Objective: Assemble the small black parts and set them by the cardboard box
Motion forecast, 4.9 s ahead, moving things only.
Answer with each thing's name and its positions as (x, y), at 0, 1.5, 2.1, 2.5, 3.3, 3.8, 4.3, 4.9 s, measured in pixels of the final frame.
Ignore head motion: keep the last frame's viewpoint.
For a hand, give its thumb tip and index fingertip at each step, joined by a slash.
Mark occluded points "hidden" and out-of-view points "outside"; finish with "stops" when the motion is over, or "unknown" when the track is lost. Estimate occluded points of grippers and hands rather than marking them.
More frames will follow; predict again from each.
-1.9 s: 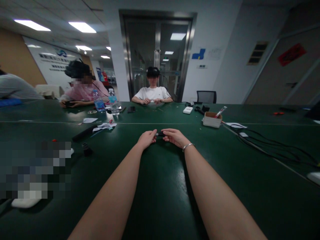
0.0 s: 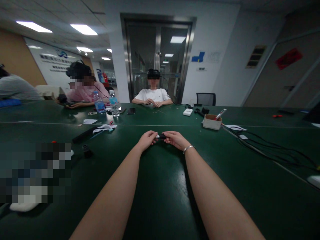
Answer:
left hand: (158, 134)/(158, 136) (158, 137)/(157, 135) (157, 139)/(156, 135) (156, 140)/(155, 135) (157, 135)/(156, 133) (158, 139)/(156, 133) (158, 135)/(157, 133) (158, 139)/(158, 133)

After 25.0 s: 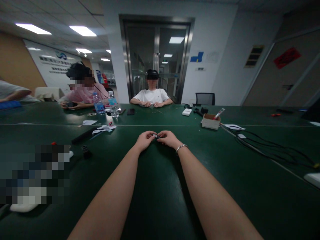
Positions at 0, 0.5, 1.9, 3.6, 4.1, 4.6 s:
small black plastic part: (157, 137) (157, 137) (205, 139) (206, 138) hidden hidden
small black plastic part: (86, 153) (86, 153) (86, 153) hidden (147, 133) (153, 136)
right hand: (157, 141)/(156, 137) (157, 140)/(156, 136) (198, 135)/(200, 132) (202, 135)/(205, 135) unknown

